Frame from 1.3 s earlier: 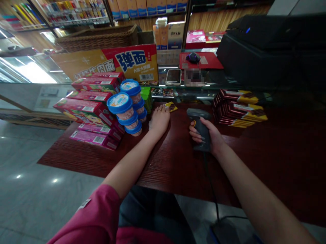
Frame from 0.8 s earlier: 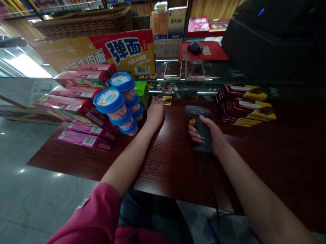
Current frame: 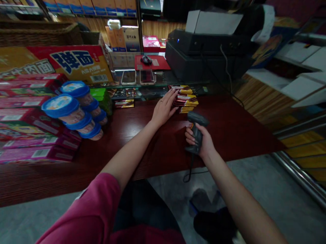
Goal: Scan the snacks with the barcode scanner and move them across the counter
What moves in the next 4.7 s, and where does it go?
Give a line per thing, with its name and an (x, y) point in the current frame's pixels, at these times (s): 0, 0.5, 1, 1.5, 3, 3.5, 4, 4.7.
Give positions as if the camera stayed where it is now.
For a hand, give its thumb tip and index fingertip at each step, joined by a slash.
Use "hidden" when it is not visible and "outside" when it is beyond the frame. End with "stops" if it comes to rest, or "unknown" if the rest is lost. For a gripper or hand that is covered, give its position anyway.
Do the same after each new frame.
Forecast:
dark gray barcode scanner: (196, 131) (197, 129) (151, 127) (151, 125) (158, 120) (155, 118) (174, 126) (194, 134)
brown and yellow snack bar: (185, 97) (172, 103) (137, 110) (138, 112) (124, 104) stops
brown and yellow snack bar: hidden hidden (183, 99) (183, 99) (183, 99) (183, 99) (183, 99) (177, 111)
left hand: (175, 107)/(179, 92) (162, 108)/(164, 106) (130, 115)/(131, 109) (130, 115)/(133, 111) (128, 113)/(128, 105) (132, 110)/(130, 98) (156, 113)/(161, 101) (165, 112)/(166, 110)
right hand: (193, 123)/(193, 126) (194, 122)/(195, 124) (145, 122)/(146, 126) (144, 121)/(146, 125) (154, 114)/(152, 119) (152, 113)/(151, 118) (171, 117)/(170, 122) (192, 127)/(189, 130)

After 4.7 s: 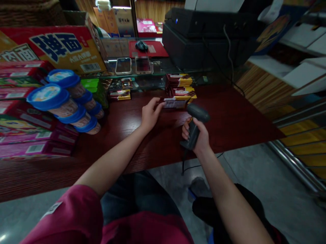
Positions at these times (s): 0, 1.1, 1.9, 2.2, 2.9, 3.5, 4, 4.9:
dark gray barcode scanner: (194, 125) (145, 117) (150, 115) (149, 115) (169, 115) (189, 120) (165, 127) (164, 127)
brown and yellow snack bar: (176, 102) (136, 103) (121, 93) (120, 93) (120, 93) (120, 93) (120, 93) hidden
brown and yellow snack bar: (183, 91) (183, 91) (183, 91) (183, 91) (183, 91) (181, 91) (156, 108) (129, 90)
left hand: (163, 103)/(165, 101) (129, 108)/(130, 102) (117, 99)/(120, 92) (121, 101)/(123, 94) (150, 107)/(156, 96) (171, 96)/(175, 93) (145, 103)/(148, 107) (119, 93)/(123, 92)
right hand: (192, 117)/(189, 122) (138, 111)/(140, 117) (145, 107)/(145, 113) (145, 108)/(144, 113) (166, 105)/(165, 110) (187, 110)/(185, 116) (161, 123)/(160, 126) (160, 121)/(159, 127)

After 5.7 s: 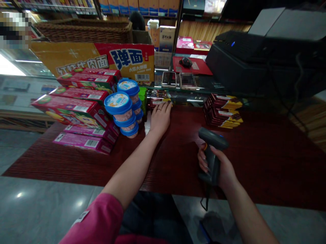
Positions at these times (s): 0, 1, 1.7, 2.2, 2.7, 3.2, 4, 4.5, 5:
dark gray barcode scanner: (212, 154) (236, 154) (221, 157) (220, 157) (219, 156) (220, 156) (220, 154) (236, 153) (228, 149)
brown and yellow snack bar: (228, 114) (233, 117) (206, 123) (200, 130) (176, 101) (162, 102) (160, 98) (164, 100) (164, 100)
brown and yellow snack bar: hidden hidden (227, 117) (227, 117) (227, 117) (227, 117) (227, 117) (227, 116) (205, 117)
left hand: (167, 112)/(170, 102) (215, 123)/(225, 111) (193, 121)/(193, 121) (188, 124)/(188, 129) (165, 108)/(169, 104) (154, 112)/(158, 103) (164, 112)/(162, 99) (211, 126)/(224, 116) (196, 121)/(198, 118)
right hand: (209, 147)/(203, 150) (236, 144)/(230, 147) (219, 150)/(210, 152) (216, 150)/(210, 152) (216, 150)/(210, 152) (216, 149)/(210, 151) (217, 147)/(210, 149) (236, 143)/(230, 146) (226, 140)/(220, 143)

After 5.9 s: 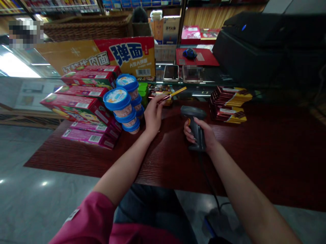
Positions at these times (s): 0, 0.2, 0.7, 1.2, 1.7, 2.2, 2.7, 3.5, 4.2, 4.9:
dark gray barcode scanner: (196, 127) (200, 122) (202, 122) (202, 121) (258, 141) (257, 143) (205, 142) (200, 138) (200, 137) (219, 138)
brown and yellow snack bar: (174, 95) (172, 93) (162, 91) (161, 91) (160, 92) (160, 92) (160, 92) hidden hidden hidden
brown and yellow snack bar: (231, 110) (231, 110) (231, 110) (231, 110) (230, 110) (229, 112) (179, 116) (177, 97) (161, 93) (161, 91)
left hand: (162, 101)/(166, 97) (162, 97)/(167, 94) (160, 104)/(163, 92) (165, 109)/(166, 94) (216, 125)/(229, 109) (212, 116)/(217, 112) (172, 114)/(173, 112) (167, 104)/(172, 98) (164, 104)/(167, 93) (196, 121)/(205, 107)
right hand: (192, 116)/(188, 123) (199, 112)/(193, 119) (200, 112)/(195, 118) (203, 112)/(197, 118) (259, 130)/(246, 134) (261, 133)/(249, 137) (202, 135)/(196, 139) (197, 129)/(192, 134) (198, 128)/(192, 133) (219, 128)/(212, 133)

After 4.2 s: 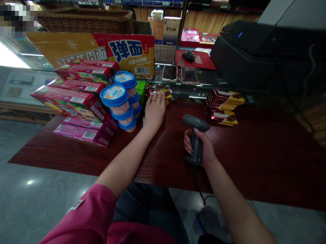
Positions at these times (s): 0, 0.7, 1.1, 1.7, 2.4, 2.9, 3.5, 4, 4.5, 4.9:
dark gray barcode scanner: (196, 138) (213, 139) (249, 149) (221, 143) (193, 136) (192, 137) (201, 137) (200, 135) (200, 134) (226, 139)
brown and yellow snack bar: (223, 115) (223, 115) (226, 117) (185, 113) (175, 114) (174, 114) (166, 99) (160, 91) stops
left hand: (161, 104)/(165, 93) (192, 122)/(201, 109) (210, 123)/(222, 114) (175, 113)/(177, 111) (166, 111)/(167, 111) (167, 111)/(168, 111) (155, 108)/(158, 103) (155, 100)/(160, 91) (162, 107)/(163, 91) (171, 113)/(174, 97)
right hand: (193, 129)/(188, 134) (214, 129)/(206, 134) (254, 139)/(245, 143) (220, 133)/(213, 138) (190, 126)/(186, 133) (189, 128)/(184, 134) (200, 126)/(196, 130) (199, 125)/(194, 130) (199, 125)/(193, 129) (227, 129)/(221, 133)

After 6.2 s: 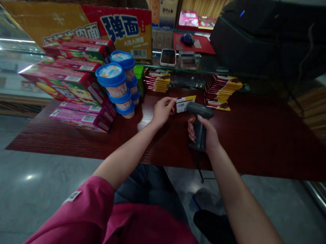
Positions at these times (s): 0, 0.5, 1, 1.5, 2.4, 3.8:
brown and yellow snack bar: (184, 104) (186, 106) (185, 109) (167, 67) (164, 78) (159, 73)
left hand: (175, 99)/(177, 101) (178, 100)/(180, 101) (177, 102)/(180, 101) (160, 70)/(165, 67) (163, 87)/(172, 79) (167, 93)/(167, 72)
right hand: (197, 117)/(191, 122) (195, 115)/(190, 120) (198, 115)/(192, 119) (200, 114)/(194, 119) (200, 113)/(193, 118) (205, 113)/(197, 117)

